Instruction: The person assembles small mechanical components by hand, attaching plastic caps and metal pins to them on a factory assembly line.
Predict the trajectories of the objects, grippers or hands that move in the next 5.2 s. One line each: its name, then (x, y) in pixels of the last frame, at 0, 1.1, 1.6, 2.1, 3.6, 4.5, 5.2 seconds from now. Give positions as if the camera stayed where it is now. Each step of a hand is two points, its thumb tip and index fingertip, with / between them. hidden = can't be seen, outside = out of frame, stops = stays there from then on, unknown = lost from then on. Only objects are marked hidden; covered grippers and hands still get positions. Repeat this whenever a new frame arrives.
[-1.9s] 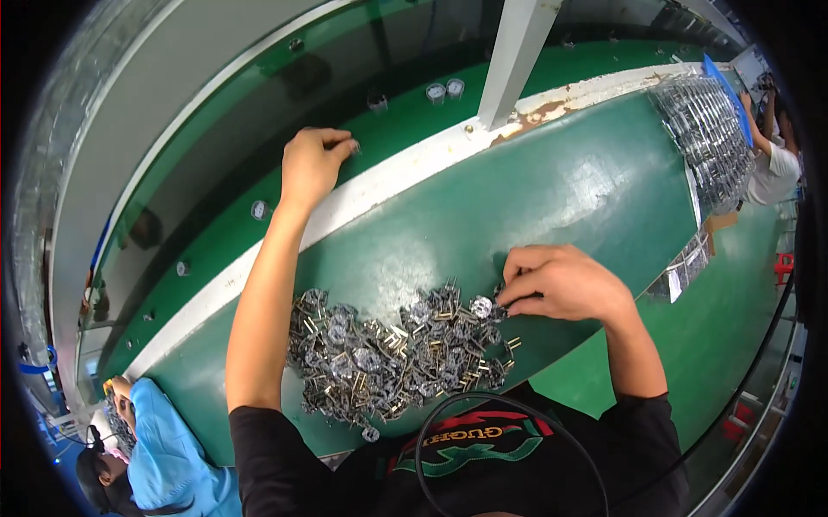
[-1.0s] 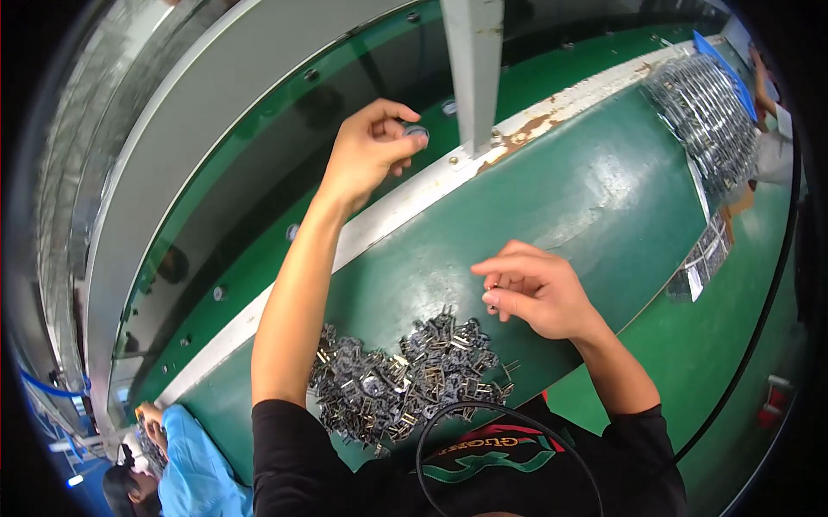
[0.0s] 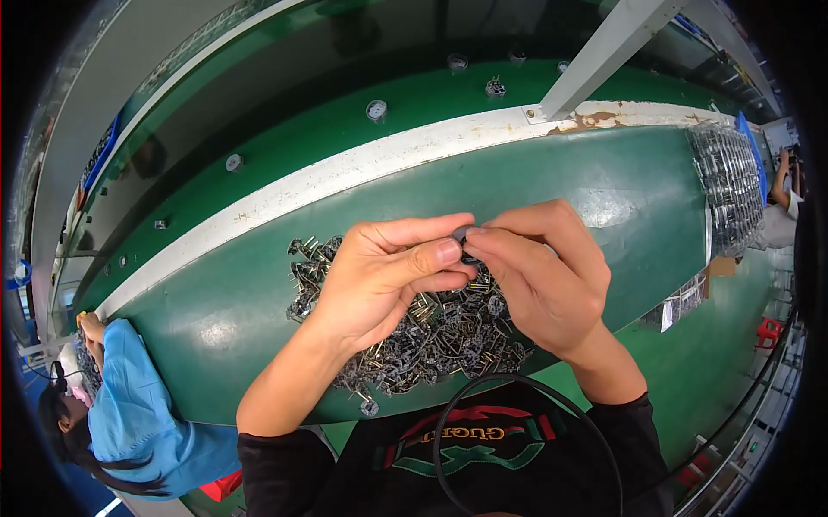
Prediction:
gray plastic cap: (462, 240) (374, 95) (374, 95) (374, 95) (374, 95) hidden hidden
two-pin metal insert: (470, 246) (375, 92) (375, 92) (375, 92) (375, 92) hidden hidden
gray plastic cap: (563, 66) (523, 212) (524, 220) (465, 194) stops
gray plastic cap: (458, 62) (458, 62) (458, 62) (458, 62) (452, 226) (529, 79) (529, 79)
two-pin metal insert: hidden (559, 225) (529, 222) (554, 239) (459, 227) (529, 77) (529, 77)
gray plastic cap: (375, 111) (375, 111) (375, 111) (375, 111) (375, 111) (375, 111) (405, 165)
two-pin metal insert: hidden hidden hidden hidden hidden (522, 308) (504, 244)
left hand: (448, 244)/(464, 214) (492, 193)/(501, 177) (520, 221)/(521, 201) (510, 60)/(511, 48) (457, 244)/(466, 198) (530, 58)/(525, 46) (391, 173)/(399, 144)
right hand: (486, 252)/(480, 233) (534, 220)/(544, 175) (533, 235)/(534, 213) (548, 248)/(551, 229) (482, 225)/(471, 206) (556, 309)/(553, 295) (534, 238)/(529, 229)

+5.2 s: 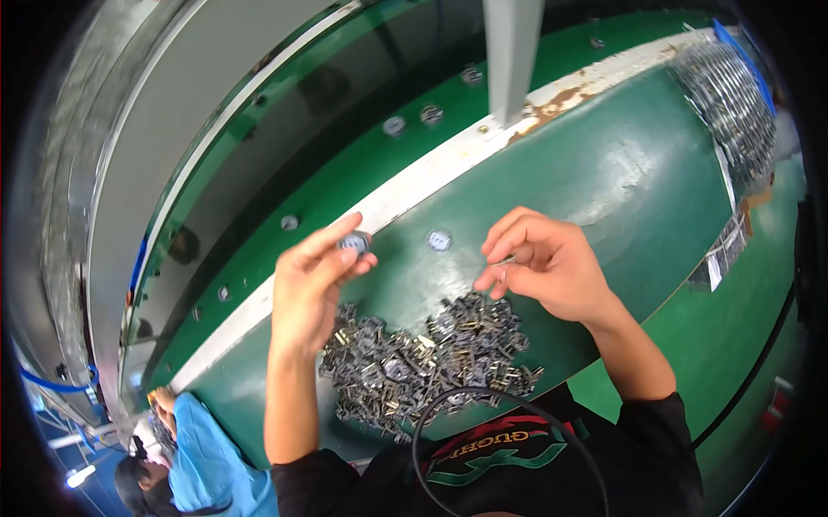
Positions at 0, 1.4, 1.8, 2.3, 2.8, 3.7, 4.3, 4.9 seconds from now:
gray plastic cap: (354, 242) (381, 322) (371, 318) (360, 326) (354, 335) (332, 158) stops
two-pin metal insert: (501, 264) (347, 343) (348, 328) (346, 337) (352, 337) (331, 155) stops
gray plastic cap: (393, 125) (393, 125) (393, 125) (393, 125) (393, 125) (450, 213) (476, 257) hidden
gray plastic cap: (288, 222) (288, 222) (288, 222) (288, 222) (288, 222) (288, 222) (382, 222) (426, 245)
gray plastic cap: hidden (215, 307) (215, 307) (215, 307) (215, 307) (215, 307) (215, 307) (297, 215)
left hand: (352, 247)/(356, 215) (378, 341)/(367, 307) (370, 332)/(356, 298) (368, 334)/(360, 298) (371, 335)/(365, 301) (334, 140)/(325, 131) (401, 212)/(404, 193) (327, 204)/(319, 184)
right hand: (501, 268)/(490, 263) (382, 325)/(366, 322) (376, 309)/(361, 309) (371, 313)/(360, 313) (382, 311)/(364, 310) (536, 60)/(523, 50) (496, 262)/(488, 235) (457, 307)/(449, 302)

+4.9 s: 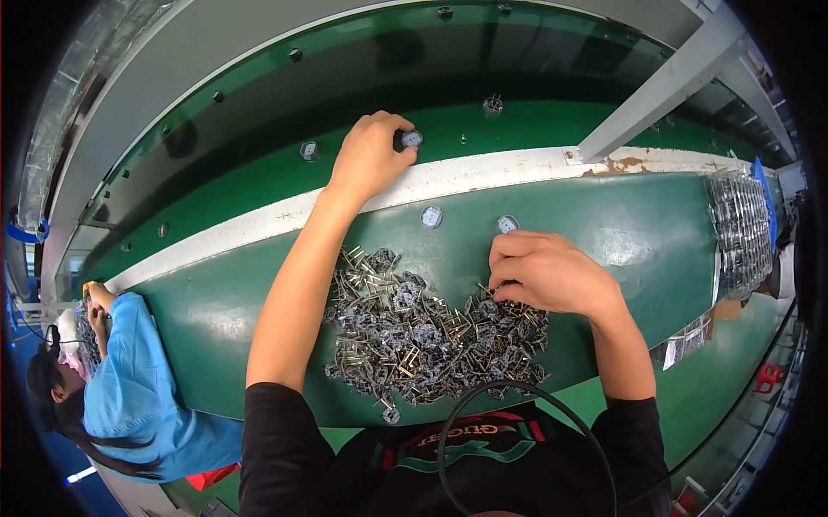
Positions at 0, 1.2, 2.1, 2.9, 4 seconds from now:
gray plastic cap: (410, 138) (395, 269) (403, 278) (368, 134) (490, 119)
two-pin metal insert: (490, 292) (441, 261) (417, 279) (369, 131) (489, 116)
gray plastic cap: (309, 151) (309, 151) (309, 151) (309, 151) (461, 257)
two-pin metal insert: hidden hidden hidden (442, 287) (470, 258)
left hand: (406, 148)/(406, 127) (423, 282)/(425, 232) (420, 296)/(433, 250) (367, 133)/(364, 125) (460, 284)/(470, 236)
right hand: (504, 291)/(499, 285) (459, 267)/(446, 237) (450, 283)/(441, 269) (477, 283)/(448, 280) (484, 252)/(484, 245)

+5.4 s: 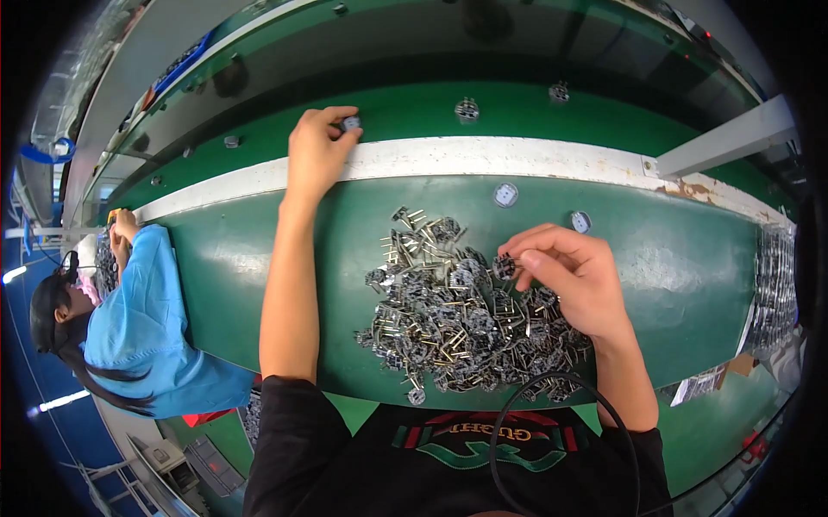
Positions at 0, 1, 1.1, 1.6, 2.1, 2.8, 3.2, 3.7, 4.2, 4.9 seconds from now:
gray plastic cap: (351, 124) (499, 274) (498, 273) (480, 277) (397, 115) (438, 116) stops
two-pin metal insert: (506, 266) (506, 278) (506, 276) (489, 278) (397, 111) (438, 112) stops
gray plastic cap: (232, 142) (232, 142) (232, 142) (232, 142) (232, 142) (390, 168) (497, 255) (513, 266) (508, 265) (431, 113)
two-pin metal insert: hidden hidden hidden hidden hidden (527, 262) (520, 291) (511, 271) (503, 270) (433, 109)
left hand: (354, 132)/(350, 110) (487, 297)/(502, 218) (488, 297)/(502, 219) (484, 291)/(497, 228) (398, 116)/(394, 104) (376, 170)/(397, 139) (461, 252)/(494, 228) (488, 285)/(503, 245) (485, 285)/(500, 241) (412, 98)/(404, 90)
right hand: (522, 264)/(513, 251) (511, 279)/(513, 265) (510, 277)/(513, 264) (506, 279)/(496, 263) (520, 281)/(515, 268) (528, 256)/(520, 230) (518, 298)/(528, 274) (526, 273)/(538, 264) (516, 277)/(525, 260) (546, 298)/(524, 289)

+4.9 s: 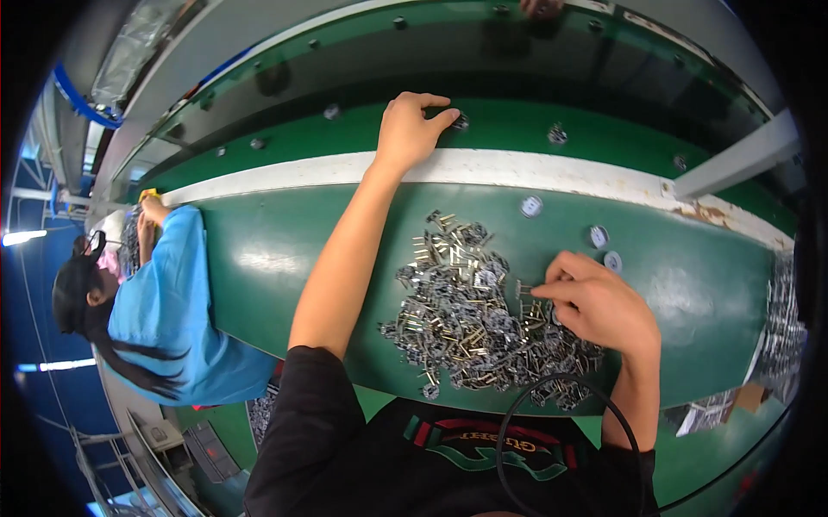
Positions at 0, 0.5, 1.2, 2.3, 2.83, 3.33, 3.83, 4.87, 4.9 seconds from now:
gray plastic cap: (459, 123) (581, 132) stops
two-pin metal insert: (461, 119) (582, 129) stops
gray plastic cap: (333, 112) (385, 111) (516, 253) (516, 304) stops
gray plastic cap: (256, 143) (256, 143) (256, 143) (256, 143) (351, 137) (532, 242) (531, 250) (493, 200) (479, 180)
two-pin metal insert: hidden (554, 273) (555, 254) (574, 236) (554, 260) (537, 261) (536, 264) (487, 200) (474, 178)
left hand: (443, 110)/(435, 102) (375, 114)/(379, 104) (492, 263)/(505, 241) (448, 197)/(444, 175) (355, 150)/(353, 125) (502, 283)/(512, 237) (502, 294)/(513, 242) (474, 202)/(478, 185) (462, 180)/(466, 165)
right hand: (559, 306)/(538, 296) (544, 281)/(555, 270) (548, 266)/(543, 237) (569, 246)/(571, 222) (555, 268)/(552, 244) (537, 273)/(534, 245) (540, 276)/(543, 247) (548, 274)/(537, 250) (551, 273)/(538, 251)

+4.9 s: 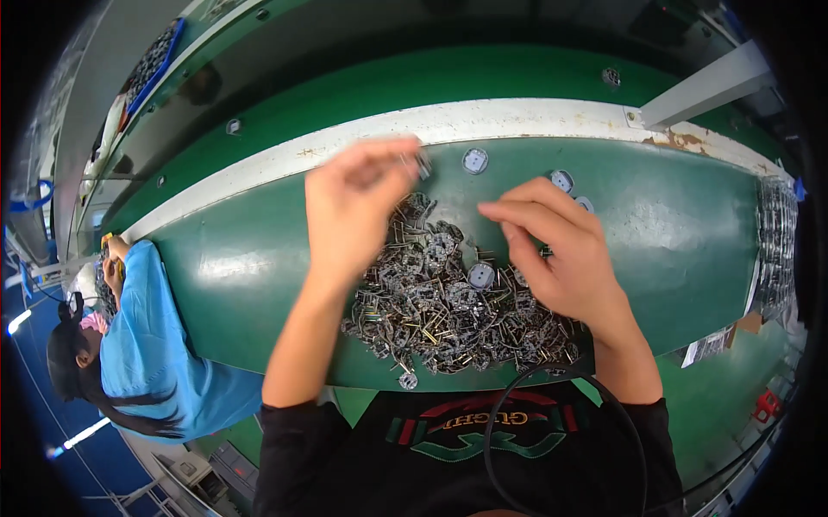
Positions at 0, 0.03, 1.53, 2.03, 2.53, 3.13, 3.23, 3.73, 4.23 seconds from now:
gray plastic cap: (420, 165) (402, 144) (481, 61) stops
two-pin metal insert: (423, 163) (405, 141) (482, 57) stops
gray plastic cap: (233, 127) (233, 127) (405, 213) (412, 230) (429, 244) (445, 237) (446, 237) (452, 230) (458, 232)
two-pin metal insert: hidden hidden (496, 216) (522, 219) (476, 235) (461, 241) stops
left hand: (410, 168)/(411, 147) (393, 146)/(395, 128) (412, 207)/(428, 170) (428, 234)/(446, 195) (449, 245)/(458, 206) (438, 247)/(447, 212) (440, 247)/(448, 211) (434, 240)/(441, 205) (443, 246)/(447, 203)
right hand: (511, 236)/(491, 211) (513, 233)/(493, 212) (493, 220)/(478, 197) (534, 209)/(509, 201) (491, 229)/(478, 212) (474, 235)/(467, 221) (472, 239)/(467, 223) (470, 234)/(472, 222) (477, 240)/(479, 223)

